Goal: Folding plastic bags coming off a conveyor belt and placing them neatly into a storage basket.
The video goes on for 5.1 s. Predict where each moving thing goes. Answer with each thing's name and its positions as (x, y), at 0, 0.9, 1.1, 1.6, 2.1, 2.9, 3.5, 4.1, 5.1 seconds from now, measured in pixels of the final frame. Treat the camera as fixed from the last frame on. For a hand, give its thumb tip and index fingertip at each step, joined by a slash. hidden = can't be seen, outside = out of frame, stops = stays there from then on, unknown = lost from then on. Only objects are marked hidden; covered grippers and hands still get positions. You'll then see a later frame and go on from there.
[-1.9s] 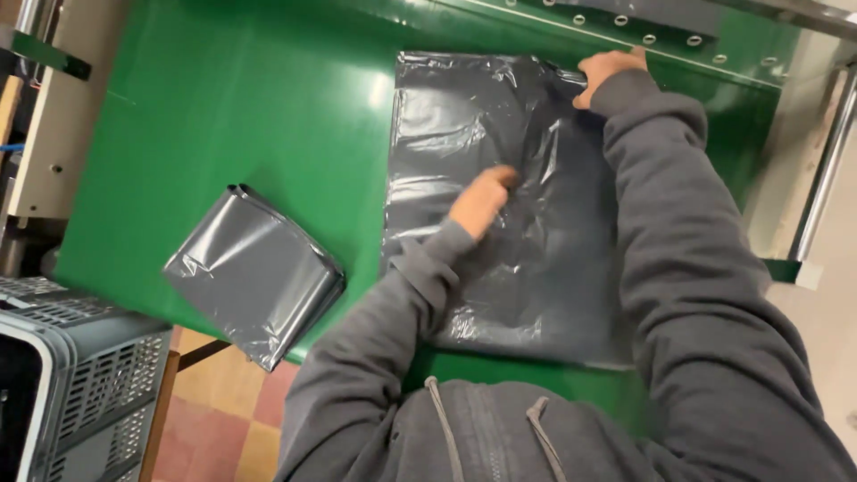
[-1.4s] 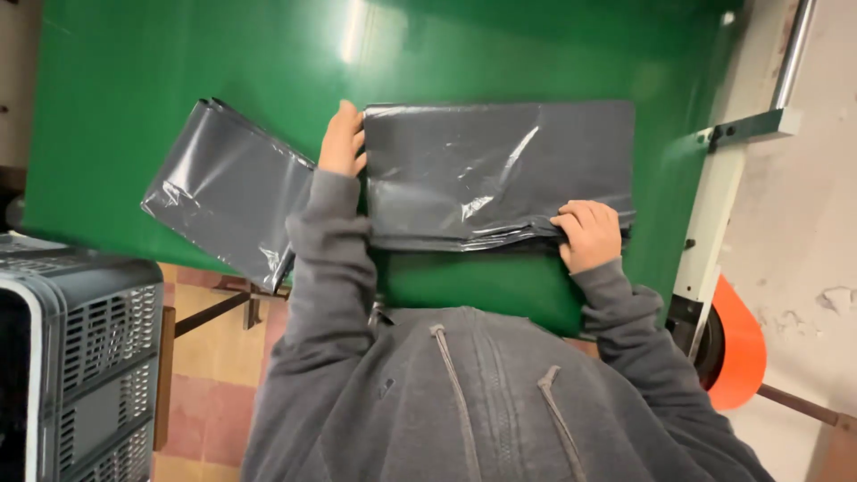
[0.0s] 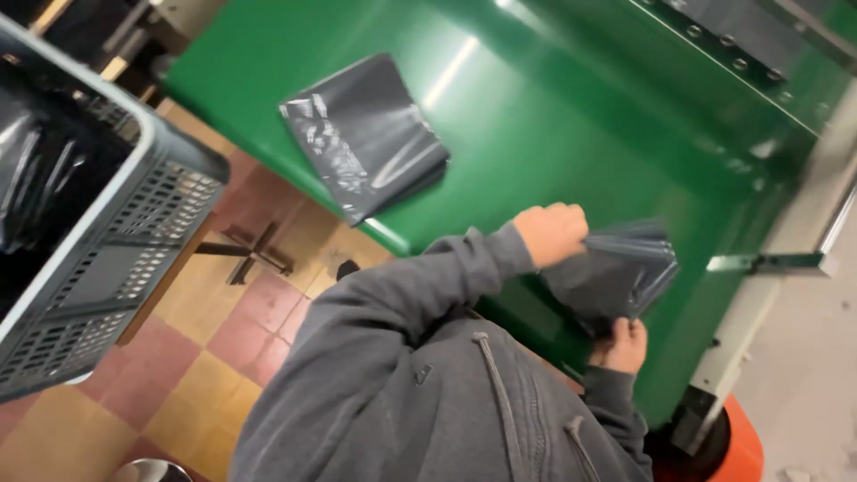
folded black plastic bag: (364, 137) (367, 130) (282, 109) hidden hidden hidden hidden hidden hidden
black plastic bag: (613, 274) (356, 160) (250, 130) outside outside outside stops
black plastic bag: hidden hidden hidden hidden hidden hidden outside (358, 76) outside
black plastic bag: hidden hidden hidden hidden hidden hidden (643, 101) (580, 219) (620, 224)
left hand: (579, 247)/(572, 229) (327, 108)/(323, 95) (158, 97)/(147, 79) outside outside (207, 155)/(212, 150) (332, 218)/(332, 219) (261, 174)/(284, 188) outside
right hand: (624, 317)/(627, 314) (409, 160)/(441, 124) (350, 130)/(351, 111) outside/(12, 106) (59, 137)/(84, 121) (443, 272)/(436, 268) (513, 339)/(507, 332) (517, 338)/(499, 338) (462, 101)/(480, 105)

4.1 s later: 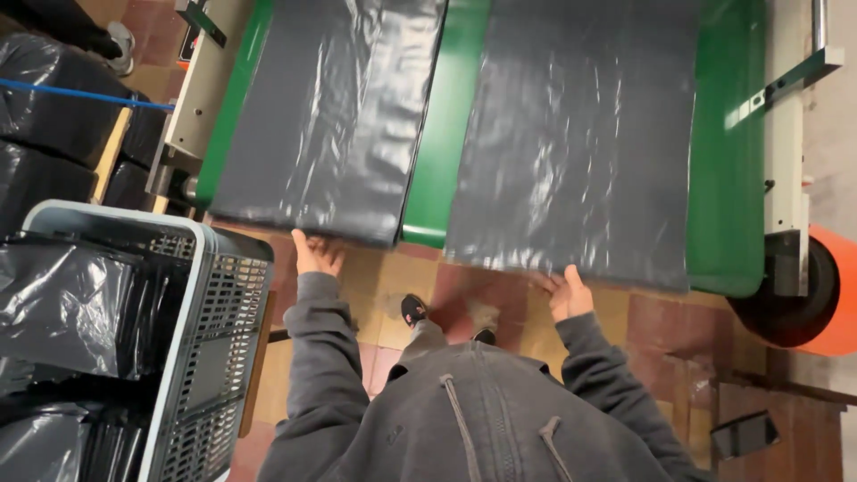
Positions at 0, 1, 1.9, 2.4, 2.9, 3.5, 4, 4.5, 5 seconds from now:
black plastic bag: (335, 114) (353, 18) (381, 76) (389, 84) (386, 90) (368, 115) (376, 122) (401, 163) (341, 157)
black plastic bag: (578, 141) (622, 133) (622, 133) (622, 133) (622, 133) (622, 133) (622, 133) (622, 133) (583, 139)
left hand: (294, 226)/(317, 234) outside (259, 119)/(255, 123) (320, 98)/(307, 80) (270, 27)/(326, 39) (313, 159)/(299, 135) (326, 181)/(320, 180) (329, 152)/(331, 162) (390, 125)/(380, 105)
right hand: (574, 266)/(557, 275) (427, 94)/(444, 92) (472, 56)/(484, 55) (455, 21)/outside outside (421, 150)/(404, 123) (339, 188)/(336, 154) (437, 178)/(437, 181) (660, 127)/(683, 89)

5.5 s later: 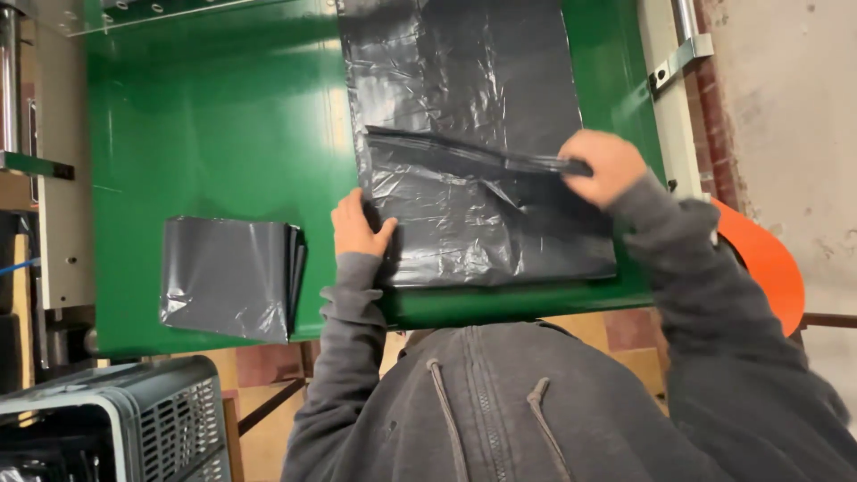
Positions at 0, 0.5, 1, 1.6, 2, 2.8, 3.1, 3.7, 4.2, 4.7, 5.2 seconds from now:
black plastic bag: (475, 154) (489, 215) (454, 95) (443, 89) (444, 96) (454, 164) (457, 166) (506, 194) (516, 202) (187, 302) (175, 303)
left hand: (392, 223)/(360, 191) (386, 323)/(401, 297) (339, 134)/(340, 145) (382, 94)/(360, 71) (409, 76)/(413, 74) (354, 196)/(327, 169) (390, 249)/(388, 251) (442, 169)/(443, 189) (445, 206)/(431, 200) (133, 296)/(130, 292) (188, 271)/(146, 263)
right hand: (570, 179)/(565, 165) (668, 322)/(642, 316) outside outside outside (563, 214)/(553, 197) (429, 265)/(420, 210) (560, 231)/(545, 232) (561, 225)/(566, 224) (269, 261)/(272, 247) (222, 355)/(200, 324)

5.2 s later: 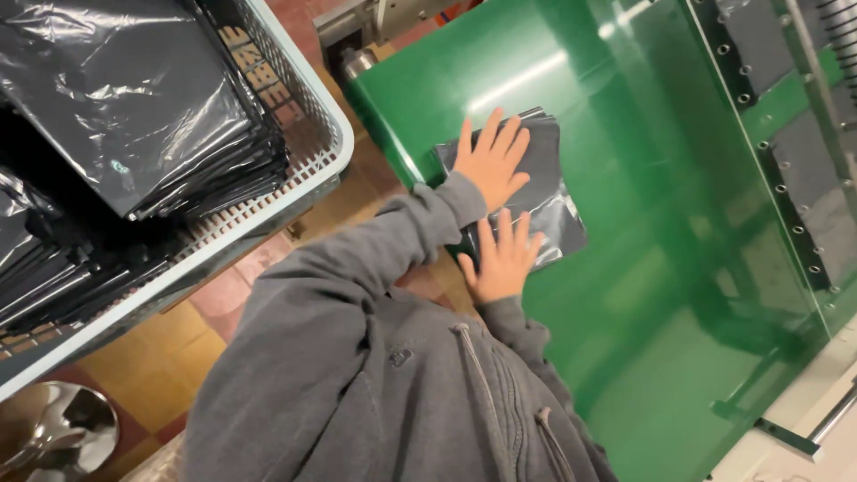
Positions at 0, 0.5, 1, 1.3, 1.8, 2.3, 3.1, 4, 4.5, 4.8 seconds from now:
black plastic bag: (516, 181) (540, 204) hidden hidden hidden hidden hidden hidden hidden hidden
black plastic bag: (520, 194) (528, 228) (124, 66) (114, 61) stops
black plastic bag: hidden hidden hidden (619, 103) (619, 103) (561, 227) (615, 107) (586, 156) (582, 161) (583, 151)
black plastic bag: hidden hidden hidden hidden (707, 327) (630, 395) (672, 346) stops
left hand: (524, 171)/(520, 127) (542, 182)/(535, 156) (266, 342)/(271, 306) (356, 288)/(356, 281) (411, 212)/(416, 214) (424, 274)/(414, 267) (625, 80)/(653, 36) (481, 110)/(483, 96) (560, 145)/(571, 128) (616, 84)/(606, 115)
right hand: (463, 246)/(490, 215) (552, 224)/(593, 184) (205, 41)/(233, 17) (308, 145)/(323, 143) (551, 420)/(534, 398) outside/(537, 475) (580, 216)/(594, 223) (671, 197)/(676, 201) (667, 152)/(684, 148) (700, 119)/(712, 104)

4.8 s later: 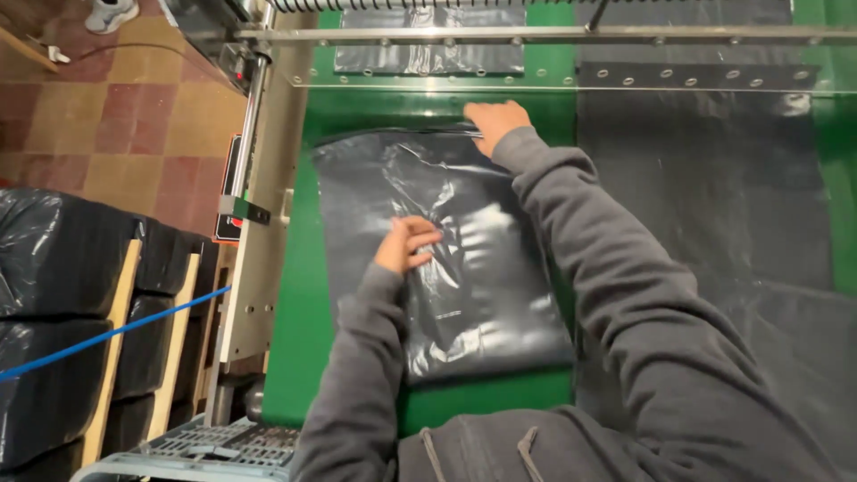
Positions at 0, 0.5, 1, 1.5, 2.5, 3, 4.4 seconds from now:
black plastic bag: (442, 254) (446, 299) (447, 315) (487, 328) (440, 365) stops
black plastic bag: (716, 228) (716, 228) (716, 228) (716, 228) (703, 252) (730, 302) (664, 219)
left hand: (394, 220)/(422, 224) (319, 281)/(322, 272) (407, 391)/(398, 389) (406, 327)/(419, 343) (640, 383)/(626, 347) (621, 399)/(619, 374) (657, 245)/(636, 220)
right hand: (481, 144)/(475, 127) (537, 336)/(521, 327) (445, 409)/(431, 370) (539, 371)/(536, 366) (810, 326)/(814, 299) outside (773, 106)/(775, 95)

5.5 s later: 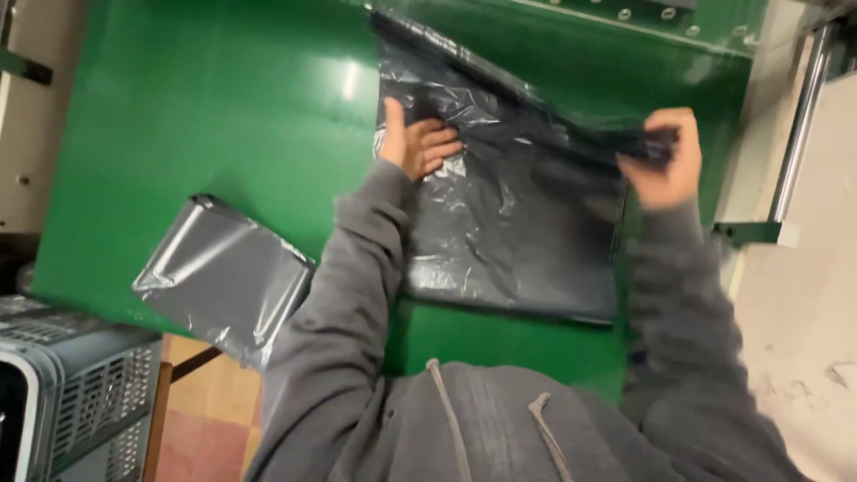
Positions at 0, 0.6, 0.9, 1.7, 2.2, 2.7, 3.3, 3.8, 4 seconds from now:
black plastic bag: (509, 181) (493, 254) (497, 275) (564, 302) (329, 305) (210, 339) outside outside outside
left hand: (383, 104)/(441, 119) (402, 314)/(409, 283) (445, 334)/(436, 338) (510, 254)/(487, 234) (211, 342)/(188, 327) (182, 270)/(172, 260) outside (166, 442)/(171, 430) (207, 382)/(208, 372)
right hand: (626, 155)/(651, 118) (542, 333)/(552, 297) (443, 343)/(455, 301) (584, 343)/(581, 346) (430, 282)/(438, 267) (269, 328)/(288, 292) outside (146, 453)/(163, 450) (367, 408)/(369, 402)

